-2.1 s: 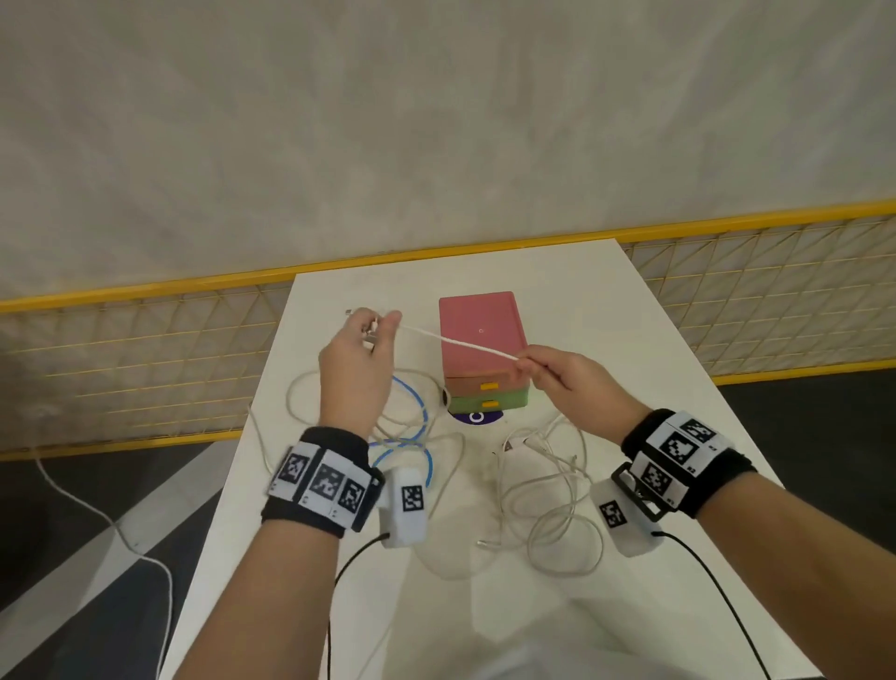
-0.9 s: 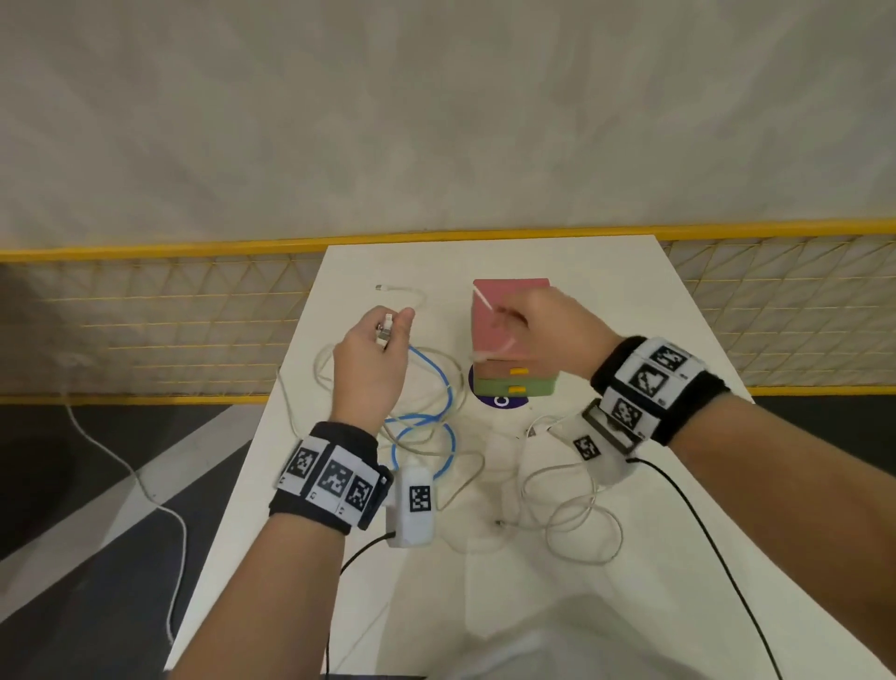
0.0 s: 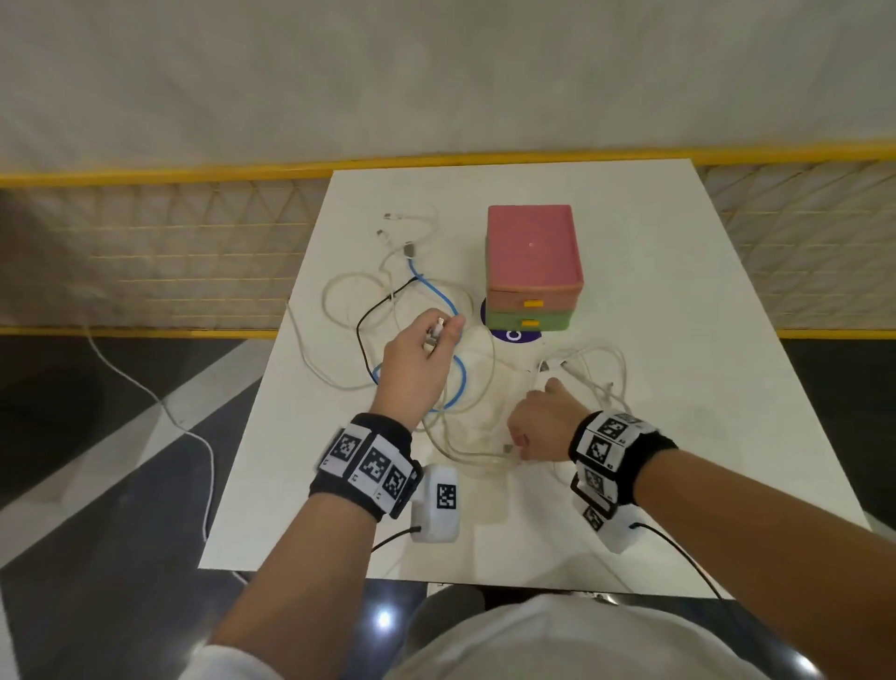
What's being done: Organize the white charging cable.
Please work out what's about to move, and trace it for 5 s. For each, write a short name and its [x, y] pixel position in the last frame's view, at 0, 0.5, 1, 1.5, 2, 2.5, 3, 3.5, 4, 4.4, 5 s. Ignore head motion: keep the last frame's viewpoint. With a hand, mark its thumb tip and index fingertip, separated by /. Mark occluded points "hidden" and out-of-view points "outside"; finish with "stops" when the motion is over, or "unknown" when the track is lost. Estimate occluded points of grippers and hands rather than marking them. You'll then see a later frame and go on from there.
bundle of white, blue and black cables: [445, 367] [482, 356] [444, 324] [461, 323] [483, 344] [484, 338] [490, 337] [470, 320] [457, 317] [450, 319] [443, 337]
left hand: [457, 315]/[450, 341] [527, 293]/[526, 305] [418, 206]/[408, 234] [466, 226]/[467, 251] [527, 257]/[514, 292] [530, 249]/[515, 274] [534, 255]/[517, 271] [496, 222]/[485, 241] [471, 207]/[464, 223] [469, 220]/[454, 241] [440, 260]/[441, 249]
right hand: [518, 447]/[526, 441] [527, 317]/[535, 340] [577, 330]/[577, 355] [575, 290]/[571, 318] [552, 292]/[546, 314] [547, 286]/[543, 312] [554, 288]/[545, 312] [564, 286]/[553, 310] [558, 298]/[550, 322] [558, 298]/[548, 321] [557, 304]/[550, 308]

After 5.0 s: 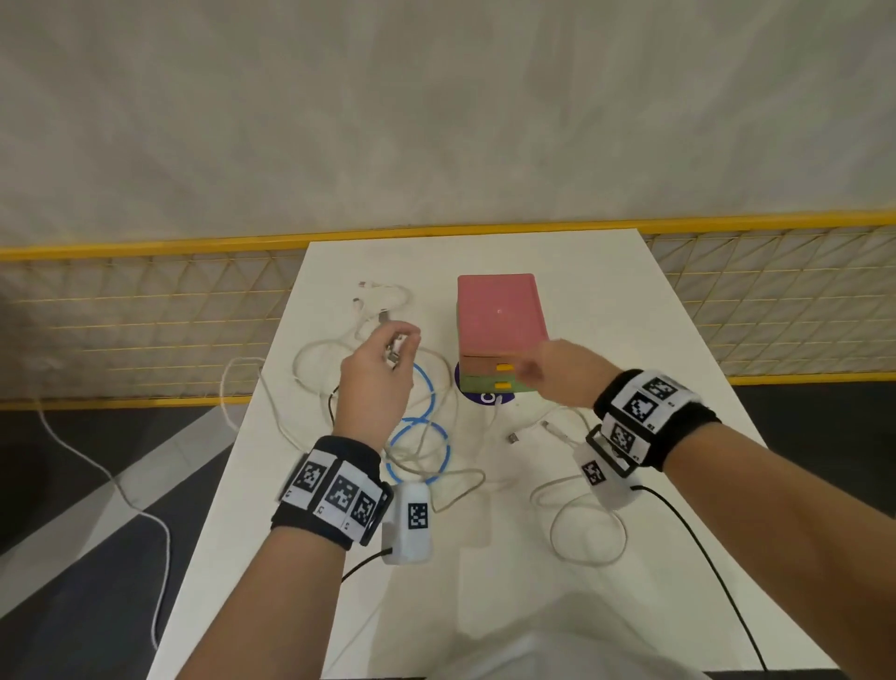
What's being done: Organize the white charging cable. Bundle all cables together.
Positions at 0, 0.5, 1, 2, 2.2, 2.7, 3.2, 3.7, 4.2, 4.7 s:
bundle of white, blue and black cables: [417, 407] [450, 427] [498, 393] [499, 399] [507, 403] [514, 406] [523, 413] [526, 422] [548, 348] [524, 331]
left hand: [413, 333]/[413, 322] [492, 353]/[476, 375] [522, 300]/[533, 321] [552, 296]/[540, 323] [531, 269]/[551, 323] [564, 298]/[567, 259] [577, 299]/[553, 309] [570, 326]/[573, 312] [528, 285]/[519, 285] [472, 279]/[481, 278]
right hand: [527, 369]/[521, 372] [582, 423]/[583, 426] [545, 368]/[535, 378] [488, 374]/[486, 385] [496, 343]/[503, 358] [507, 344]/[510, 359] [506, 356]/[499, 346] [530, 342]/[507, 354] [552, 380]/[576, 374] [548, 328]/[569, 369]

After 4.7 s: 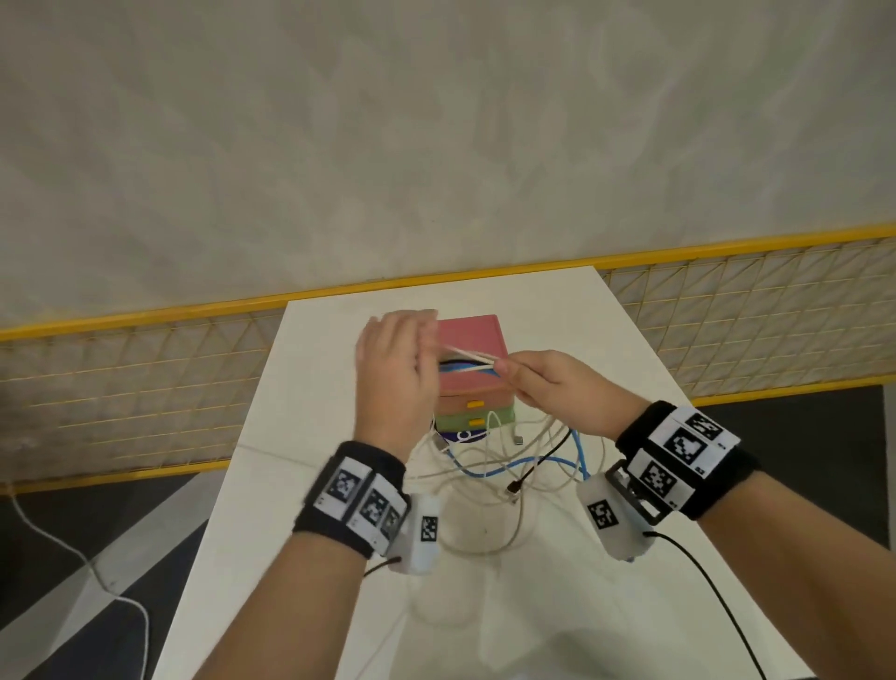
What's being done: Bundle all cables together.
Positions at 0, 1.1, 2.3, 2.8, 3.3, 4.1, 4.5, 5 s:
bundle of white, blue and black cables: [476, 367] [497, 376] [507, 372] [479, 364] [465, 344] [457, 326] [487, 333] [458, 300]
left hand: [424, 325]/[435, 323] [480, 334]/[463, 384] [507, 340]/[489, 340] [445, 301]/[402, 351] [451, 304]/[428, 353] [406, 232]/[404, 297] [459, 242]/[434, 304] [384, 185]/[376, 263]
right hand: [496, 363]/[520, 399] [479, 384]/[487, 388] [478, 368]/[474, 371] [550, 390]/[552, 384] [470, 353]/[466, 355] [541, 391]/[537, 402] [485, 348]/[505, 285] [542, 415]/[537, 426]

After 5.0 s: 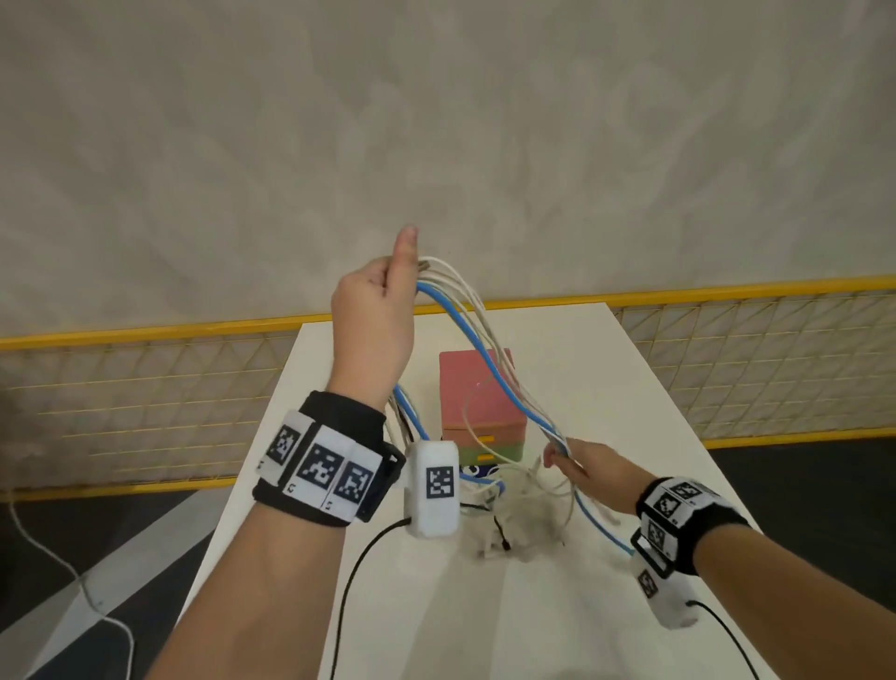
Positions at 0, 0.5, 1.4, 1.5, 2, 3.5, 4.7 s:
bundle of white, blue and black cables: [476, 336] [502, 339] [483, 348] [494, 377] [526, 438] [541, 439] [527, 444]
left hand: [414, 227]/[401, 300] [464, 261]/[440, 327] [417, 269]/[405, 338] [445, 292]/[428, 354] [556, 363]/[490, 284] [525, 430]/[519, 429] [551, 410]/[556, 369]
right hand: [554, 454]/[549, 465] [501, 379]/[494, 366] [607, 425]/[576, 380] [584, 395]/[564, 360] [506, 377]/[495, 363] [548, 431]/[531, 417] [496, 438]/[485, 429]

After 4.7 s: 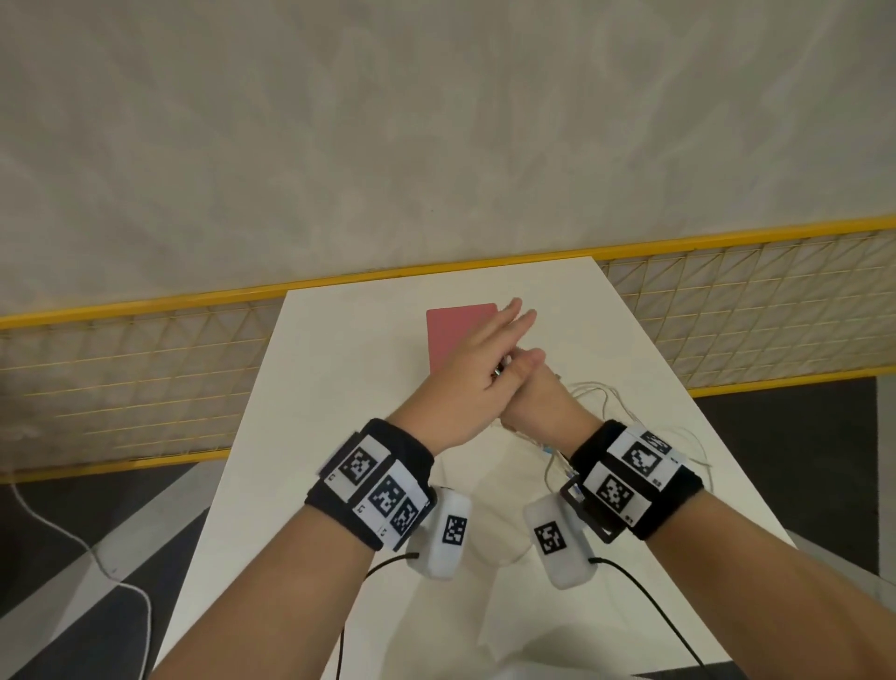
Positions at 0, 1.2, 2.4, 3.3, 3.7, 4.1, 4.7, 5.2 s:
bundle of white, blue and black cables: [511, 386] [520, 355] [455, 379] [495, 346] [486, 358] [448, 349] [436, 356] [465, 358]
left hand: [532, 350]/[537, 312] [500, 360]/[494, 371] [419, 275]/[441, 289] [501, 352]/[486, 380] [529, 331]/[520, 366] [441, 296]/[446, 326] [463, 322]/[444, 351] [484, 374]/[469, 382]
right hand: [481, 383]/[470, 375] [550, 355]/[566, 383] [510, 401]/[516, 418] [547, 364]/[549, 392] [498, 376]/[495, 381] [508, 419]/[507, 409] [497, 386]/[497, 378] [490, 368]/[481, 335]

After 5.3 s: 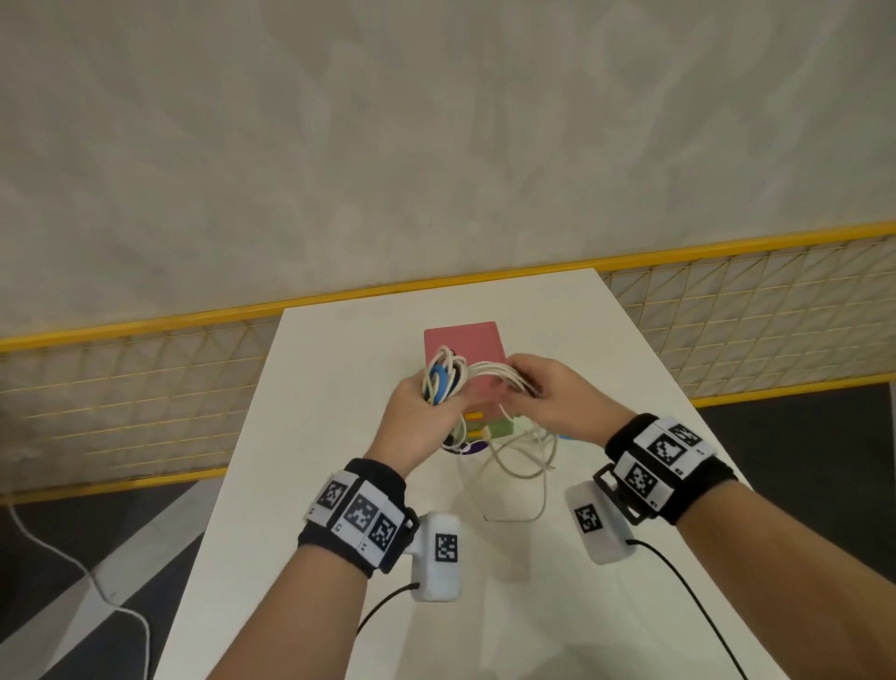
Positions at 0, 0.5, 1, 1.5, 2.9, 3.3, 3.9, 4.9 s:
bundle of white, blue and black cables: [455, 386] [471, 376] [461, 367] [444, 357] [461, 390] [464, 380] [441, 373] [434, 376]
left hand: [477, 390]/[462, 396] [518, 364]/[502, 374] [474, 343]/[475, 348] [457, 315]/[452, 326] [488, 377]/[473, 378] [504, 368]/[461, 357] [469, 372]/[453, 356] [455, 375]/[438, 359]
right hand: [496, 394]/[492, 390] [501, 388]/[507, 401] [490, 428]/[486, 384] [455, 442]/[459, 362] [505, 377]/[507, 382] [494, 351]/[463, 361] [479, 360]/[443, 343] [476, 372]/[497, 321]

